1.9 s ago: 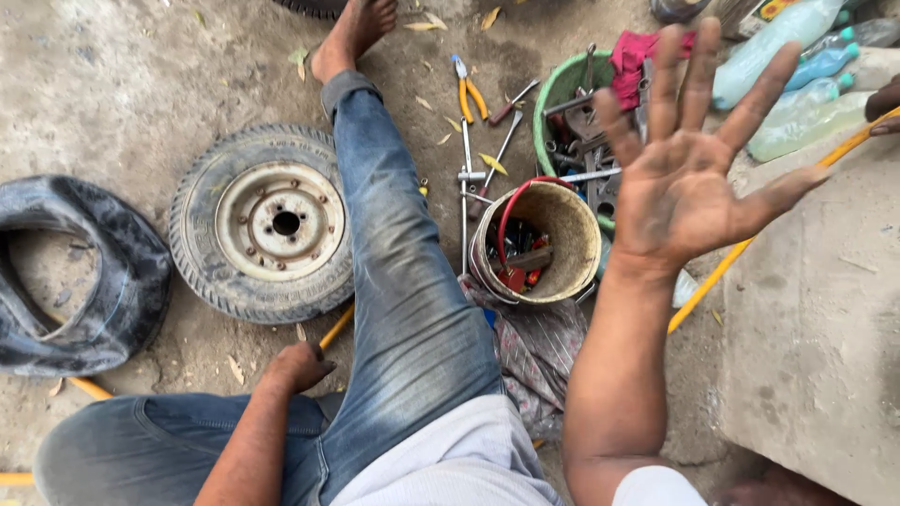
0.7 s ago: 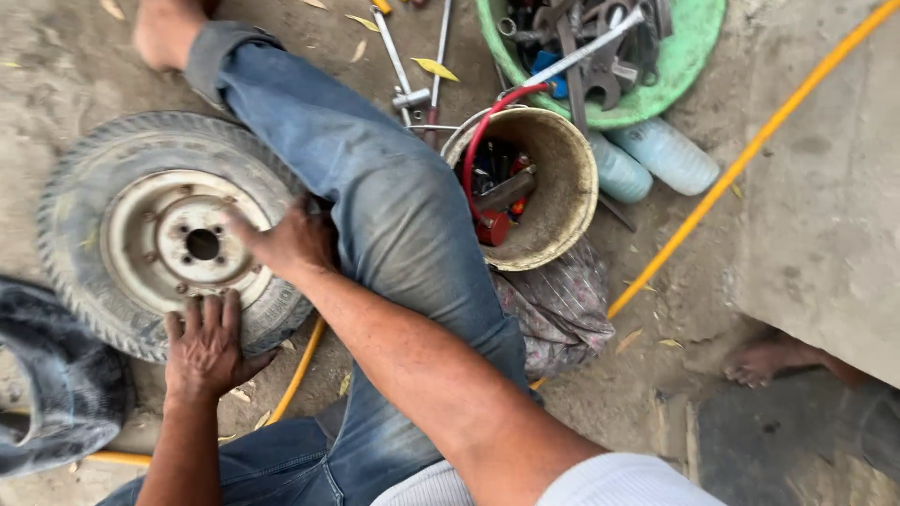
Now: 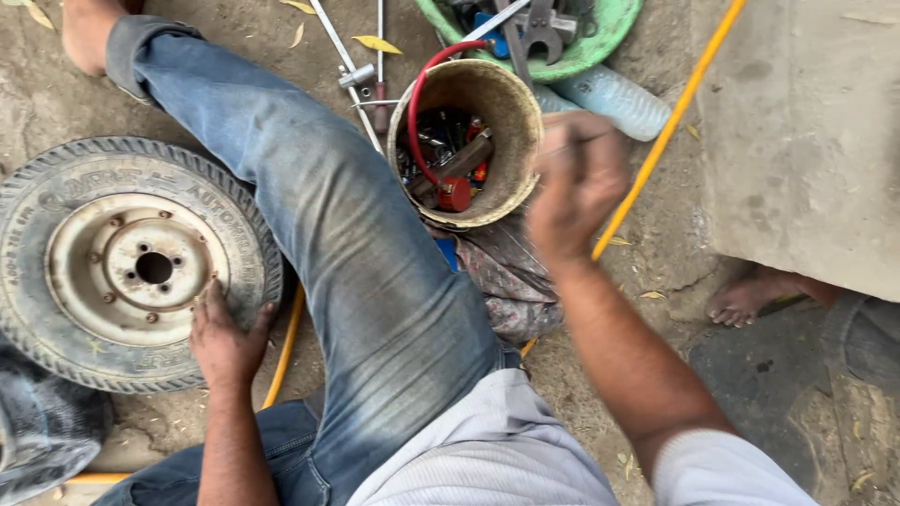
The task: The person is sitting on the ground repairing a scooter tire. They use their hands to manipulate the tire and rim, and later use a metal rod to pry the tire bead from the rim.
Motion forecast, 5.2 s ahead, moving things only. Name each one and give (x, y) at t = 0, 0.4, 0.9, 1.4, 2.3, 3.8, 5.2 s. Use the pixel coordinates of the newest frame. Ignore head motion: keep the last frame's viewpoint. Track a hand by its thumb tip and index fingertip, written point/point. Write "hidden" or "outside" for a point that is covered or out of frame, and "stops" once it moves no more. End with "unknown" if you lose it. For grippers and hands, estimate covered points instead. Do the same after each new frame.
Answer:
small tire on a cream steel rim: (136, 264) (144, 273) (149, 266) (135, 263) (153, 275) (62, 407) (62, 407)
metal T-handle wrench: (561, 152) (561, 152) (561, 152) (552, 141) hidden (246, 239) outside
grey patterned rag: (506, 281) (527, 278) (558, 307) (562, 313) stops
blue-backed foil patch sheet: (446, 253) (446, 253) (446, 253) (446, 253) (548, 169) (435, 218) (435, 218)
left hand: (272, 304)/(208, 278) (275, 312)/(218, 286) (274, 308)/(217, 281) (266, 318)/(208, 286) (273, 326)/(214, 287) (282, 331)/(199, 293) (31, 420)/outside
right hand: (541, 149)/(539, 144) (511, 295)/(510, 251) (566, 269)/(578, 257) (540, 195)/(547, 196) (595, 182)/(595, 178) (514, 124)/(469, 205) (135, 398)/(94, 385)

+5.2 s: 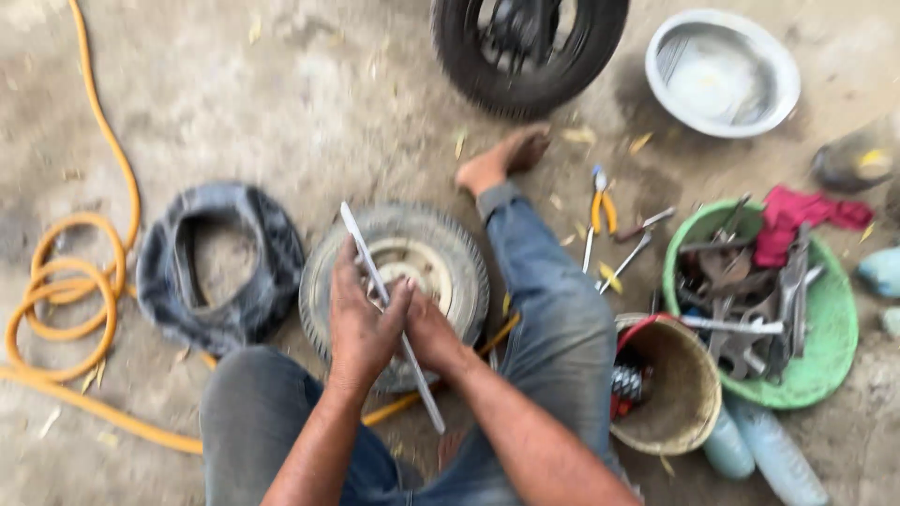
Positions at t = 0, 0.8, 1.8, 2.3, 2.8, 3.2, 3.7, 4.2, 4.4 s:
metal T-handle wrench: (392, 318) (416, 295) (393, 311) (404, 329) (409, 271) (398, 294) (398, 286) (440, 312) (416, 322)
left hand: (401, 281)/(362, 236) (474, 299)/(457, 294) (450, 291)/(456, 244) (446, 293)/(416, 227) (410, 381)/(410, 321) (399, 326)/(394, 278) (407, 251)/(427, 249) (410, 359)/(413, 308) (346, 318)/(336, 291)
right hand: (384, 318)/(383, 293) (543, 260)/(509, 253) (497, 287)/(499, 295) (425, 403)/(437, 404) (406, 187)/(411, 181) (510, 250)/(512, 242) (436, 369)/(450, 375) (468, 246)/(481, 228) (456, 239)/(460, 233)

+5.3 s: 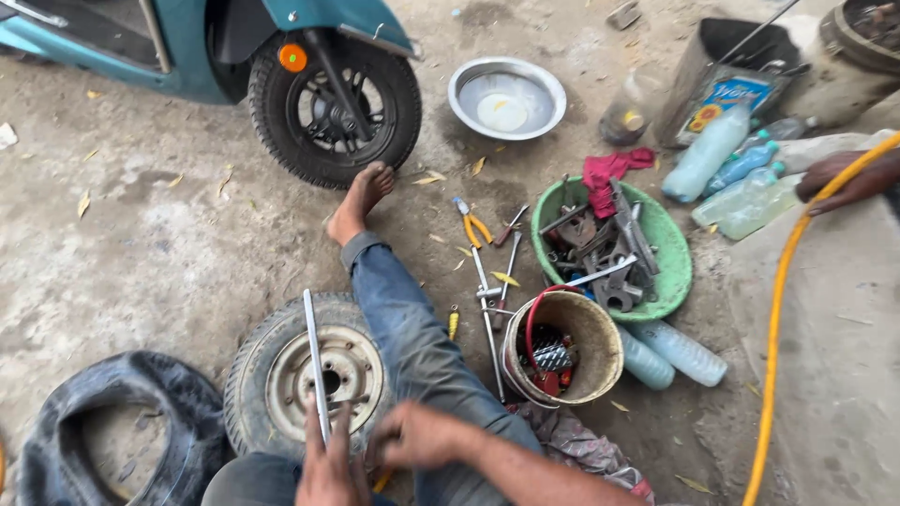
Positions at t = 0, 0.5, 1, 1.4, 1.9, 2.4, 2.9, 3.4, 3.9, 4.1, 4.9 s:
metal T-handle wrench: (318, 372) (321, 375) (364, 388) (395, 397) (328, 400) (363, 381) (343, 370) (357, 385) (372, 402) (336, 397) (354, 366)
left hand: (358, 449)/(339, 392) (269, 438)/(270, 431) (408, 309)/(395, 289) (392, 493)/(366, 453) (224, 346)/(220, 358) (404, 364)/(381, 322) (251, 365)/(261, 365) (429, 310)/(404, 282) (378, 448)/(358, 424) (253, 413)/(259, 408) (326, 462)/(325, 408)
right hand: (378, 454)/(369, 449) (346, 278)/(358, 289) outside (418, 351)/(410, 343) (418, 388)/(431, 410) (377, 427)/(373, 426) (414, 322)/(429, 340) (367, 456)/(372, 454) (381, 305)/(388, 299) (403, 332)/(422, 343) (387, 298)/(400, 292)

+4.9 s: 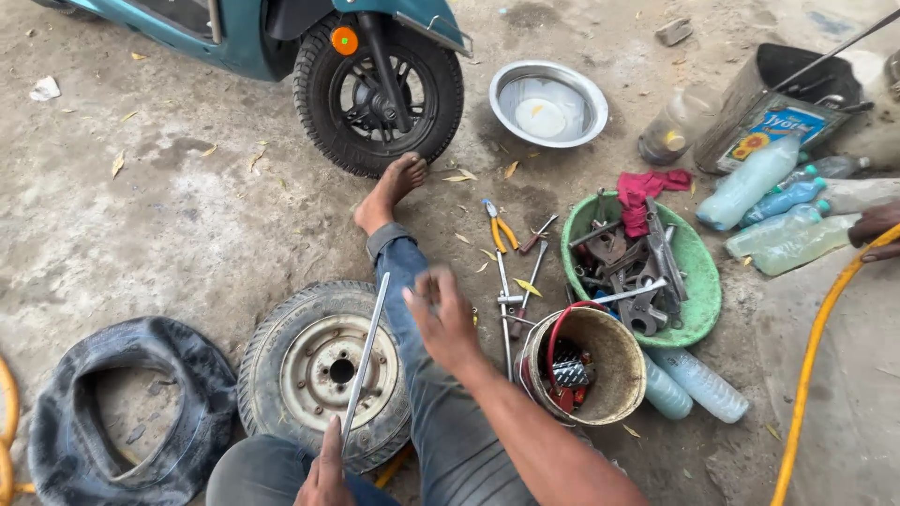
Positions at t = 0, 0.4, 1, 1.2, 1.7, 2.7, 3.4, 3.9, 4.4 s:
metal T-handle wrench: (364, 363) (363, 379) (376, 435) (391, 422) (357, 412) (371, 370) (389, 385) (377, 368) (392, 334)
left hand: (328, 455)/(332, 402) (268, 383)/(281, 382) (417, 407)/(416, 351) (357, 487)/(346, 450) (303, 303)/(280, 295) (293, 395)/(296, 412) (282, 328)/(285, 330) (309, 321)/(304, 327) (254, 440)/(241, 429)
right hand: (408, 300)/(421, 295) (436, 327)/(451, 342) (393, 454)/(400, 454) (463, 345)/(461, 352) (416, 465)/(439, 477) (427, 302)/(441, 307) (459, 386)/(495, 391) (415, 396)/(431, 361) (384, 343)/(398, 334)

